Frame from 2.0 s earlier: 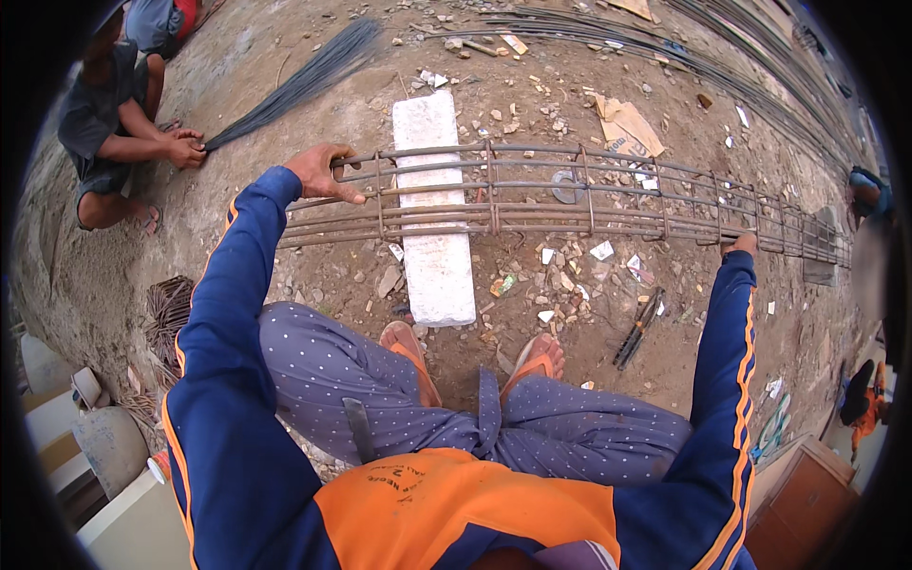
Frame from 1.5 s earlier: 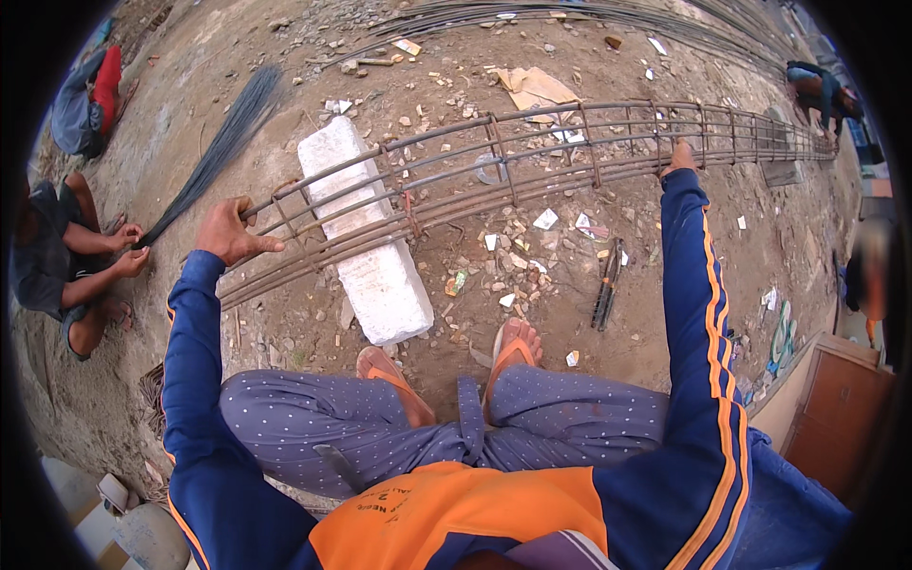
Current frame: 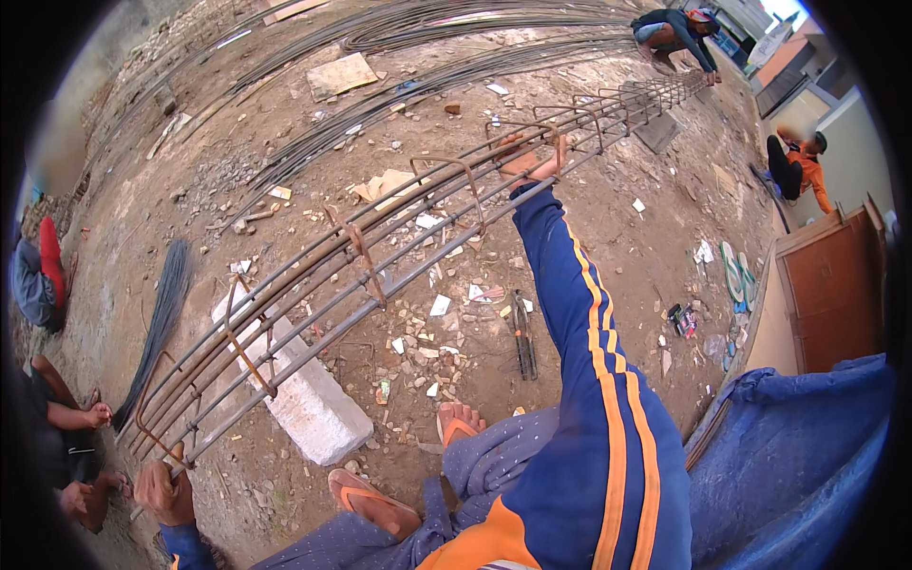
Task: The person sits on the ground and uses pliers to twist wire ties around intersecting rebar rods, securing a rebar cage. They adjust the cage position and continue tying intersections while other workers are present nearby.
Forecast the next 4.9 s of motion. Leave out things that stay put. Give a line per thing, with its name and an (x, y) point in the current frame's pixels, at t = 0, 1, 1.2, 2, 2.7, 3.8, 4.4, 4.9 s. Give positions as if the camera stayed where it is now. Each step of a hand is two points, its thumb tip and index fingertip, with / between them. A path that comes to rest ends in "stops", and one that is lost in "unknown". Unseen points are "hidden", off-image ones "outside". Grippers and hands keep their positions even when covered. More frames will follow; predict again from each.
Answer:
long rebar cage: (406, 221) (371, 326) (367, 331) (348, 349) (444, 276) (423, 286) (418, 291) (432, 281)
left hand: (170, 455)/(166, 477) (217, 468)/(212, 454) (205, 478)/(196, 473) (228, 420)/(218, 411) (243, 462)/(231, 467) (217, 428)/(213, 422) (237, 439)/(231, 426) (230, 427)/(222, 421)
right hand: (563, 141)/(519, 135) (559, 196)/(537, 203) (527, 232)/(518, 245) (436, 357)/(444, 349) (472, 298)/(479, 292) (475, 255)/(469, 235) (475, 253)/(472, 241) (470, 245)/(468, 232)

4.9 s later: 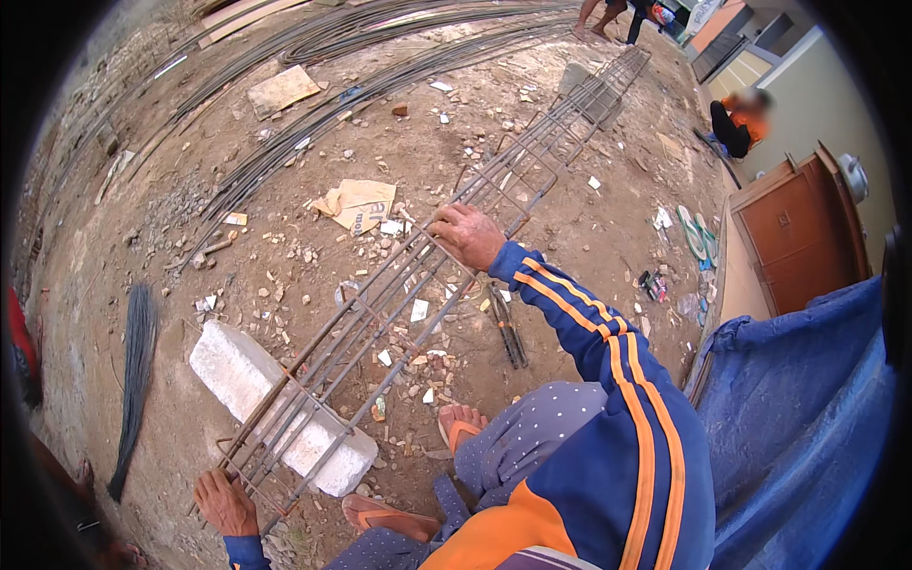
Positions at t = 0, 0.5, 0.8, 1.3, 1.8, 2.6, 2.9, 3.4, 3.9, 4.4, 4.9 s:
long rebar cage: (406, 285) (412, 277) (410, 277) (403, 277) (409, 277) (329, 385) (327, 378) (334, 379) (333, 374) (326, 385) (319, 390)
left hand: (230, 481)/(220, 476) (255, 503)/(245, 493) (252, 503)/(244, 494) (248, 510)/(240, 504) (254, 514)/(245, 507) (240, 559)/(233, 556) (244, 550)/(239, 547) (243, 552)/(238, 551) (242, 556)/(236, 554) (208, 513)/(201, 511) (205, 509)/(199, 504)
right hand: (435, 243)/(432, 229) (456, 260)/(454, 244) (460, 281)/(458, 262) (460, 287)/(453, 264) (481, 283)/(464, 270) (488, 250)/(478, 243) (494, 241)/(487, 235) (493, 243)/(487, 237) (496, 248)/(493, 240) (357, 310)/(350, 305) (348, 306)/(337, 302)

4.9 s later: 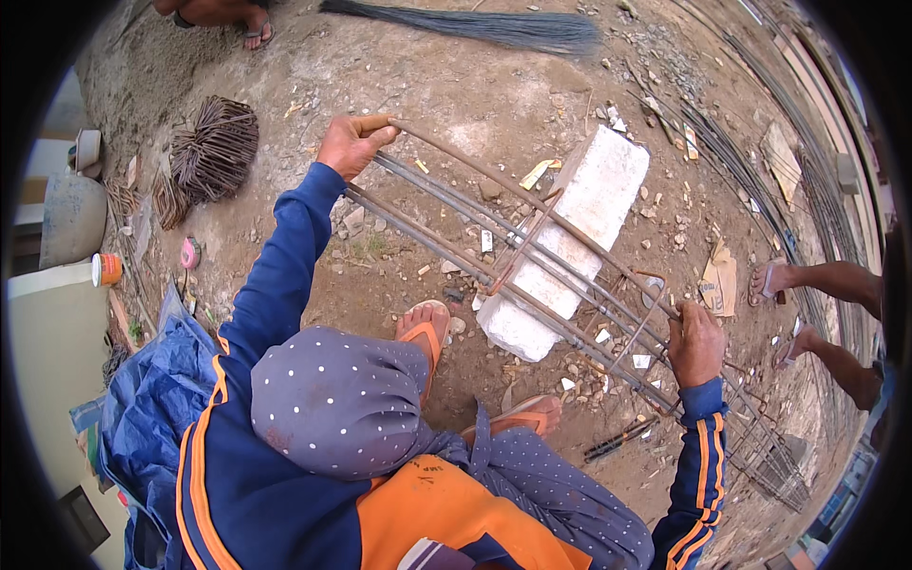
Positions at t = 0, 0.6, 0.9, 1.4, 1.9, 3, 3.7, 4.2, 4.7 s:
left hand: (395, 132)/(394, 121) (390, 155)/(382, 137) (379, 161)/(375, 146) (369, 149)/(373, 145) (368, 146)/(372, 146) (364, 155)/(373, 149) (386, 191)/(393, 178) (412, 164)/(419, 165) (417, 167)/(428, 166)
right hand: (677, 321)/(682, 311) (670, 325)/(681, 307) (669, 325)/(683, 306) (670, 323)/(680, 307) (670, 324)/(681, 306) (658, 334)/(658, 328) (667, 341)/(663, 326) (673, 345)/(674, 334) (677, 349)/(676, 335)

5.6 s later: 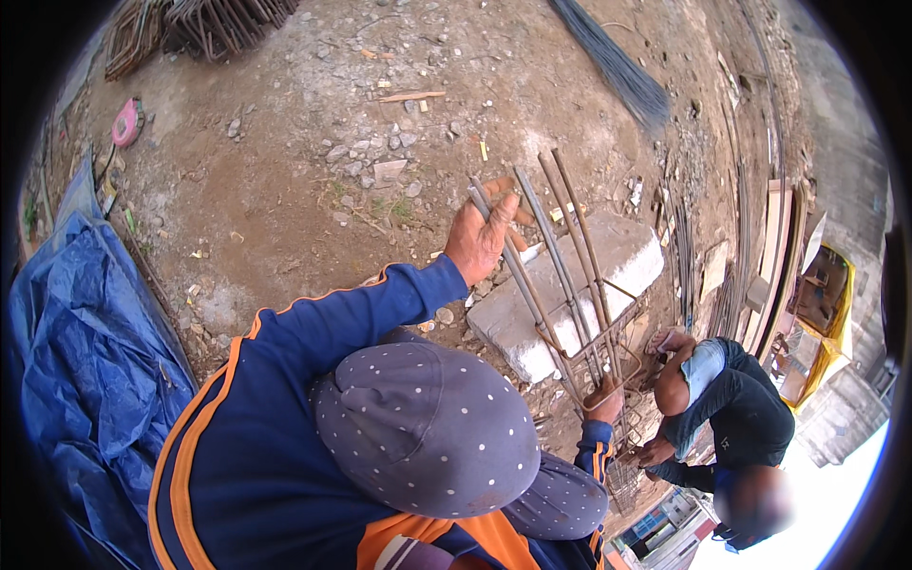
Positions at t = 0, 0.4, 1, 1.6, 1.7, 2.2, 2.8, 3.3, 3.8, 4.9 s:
long rebar cage: (589, 356) (590, 355) (597, 350) (596, 349) (596, 351) (599, 350) (603, 369) (604, 392) (595, 374) (608, 397)
left hand: (515, 195)/(512, 184) (518, 205)/(514, 196) (500, 217)/(496, 207) (504, 222)/(502, 223) (501, 222)/(501, 226) (497, 249)/(492, 252) (537, 319)/(541, 307) (531, 307)/(538, 300) (537, 325)/(529, 296) (549, 339)/(545, 318)
right hand: (601, 386)/(603, 376) (601, 386)/(603, 375) (569, 380)/(575, 377) (568, 379)/(572, 373) (569, 378)/(572, 373) (570, 377)/(575, 370) (545, 427)/(566, 413) (464, 418)/(474, 415) (529, 384)/(540, 381) (504, 383)/(512, 386)

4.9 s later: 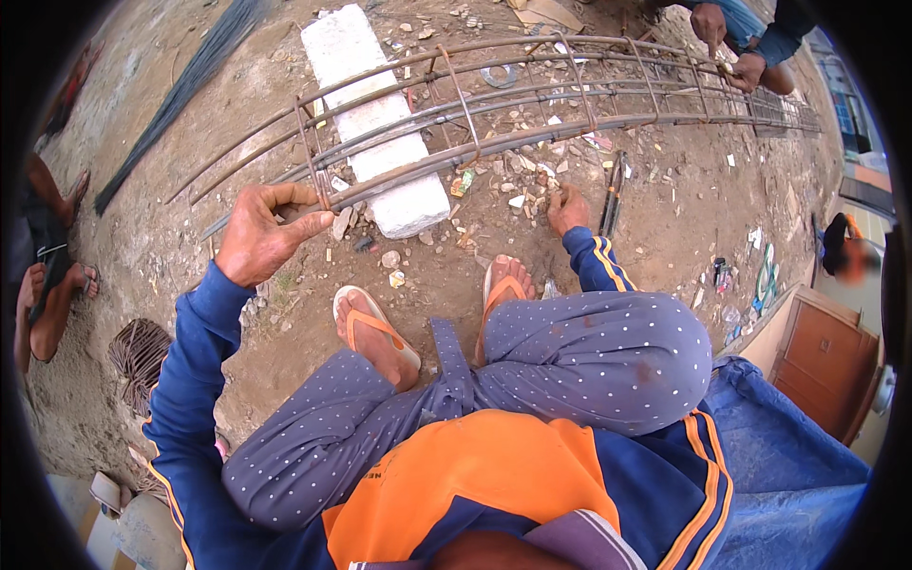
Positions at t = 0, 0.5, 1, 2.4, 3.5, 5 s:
long rebar cage: (513, 100) (520, 96) (475, 109) (457, 107) (439, 110) (456, 112)
thin tie wire: (559, 190) (580, 182) (540, 208) (334, 204) (325, 225) (337, 210)
left hand: (330, 219)/(319, 212) (333, 205)/(318, 212) (335, 197)/(322, 206) (324, 191)/(323, 177) (311, 247)/(315, 233) (332, 186)/(333, 193)
right hand: (547, 195)/(560, 184) (570, 185)/(567, 178) (559, 226)/(534, 206) (341, 207)/(344, 188) (325, 218)/(362, 176) (323, 224)/(362, 186)

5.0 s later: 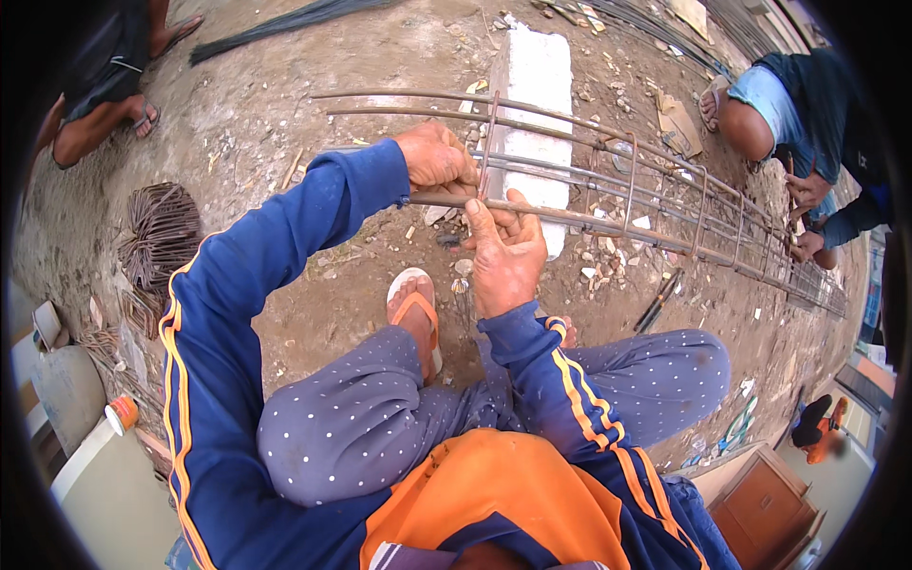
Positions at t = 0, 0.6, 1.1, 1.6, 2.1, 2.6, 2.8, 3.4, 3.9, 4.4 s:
long rebar cage: (627, 188) (624, 191) (629, 188) (635, 188) (637, 183) (662, 182) (642, 180) (608, 187) stops
pliers with black and orange handles: (658, 301) (658, 301) (658, 301) (658, 301) (659, 285) (634, 309) (635, 339) (578, 290) (533, 282) (523, 298)
thin tie wire: (476, 199) (492, 230) (510, 220) (455, 254) (466, 241) (487, 210) (477, 210) (492, 225) (494, 222) (489, 210)
left hand: (483, 176)/(477, 182) (474, 225)/(495, 201) (488, 211)/(493, 201) (486, 223)/(483, 199) (458, 215)/(461, 189) (465, 213)/(481, 204) (457, 219)/(468, 206) (492, 244)/(520, 250) (495, 261)/(500, 265) (549, 233)/(584, 247)
right hand: (469, 206)/(504, 191) (490, 276)/(511, 245) (520, 229)/(535, 220) (593, 256)/(596, 266) (636, 297)/(656, 303) (632, 306)/(634, 300) (625, 359)/(632, 333) (603, 343)/(602, 301) (557, 348)/(565, 296) (542, 346)/(531, 336)

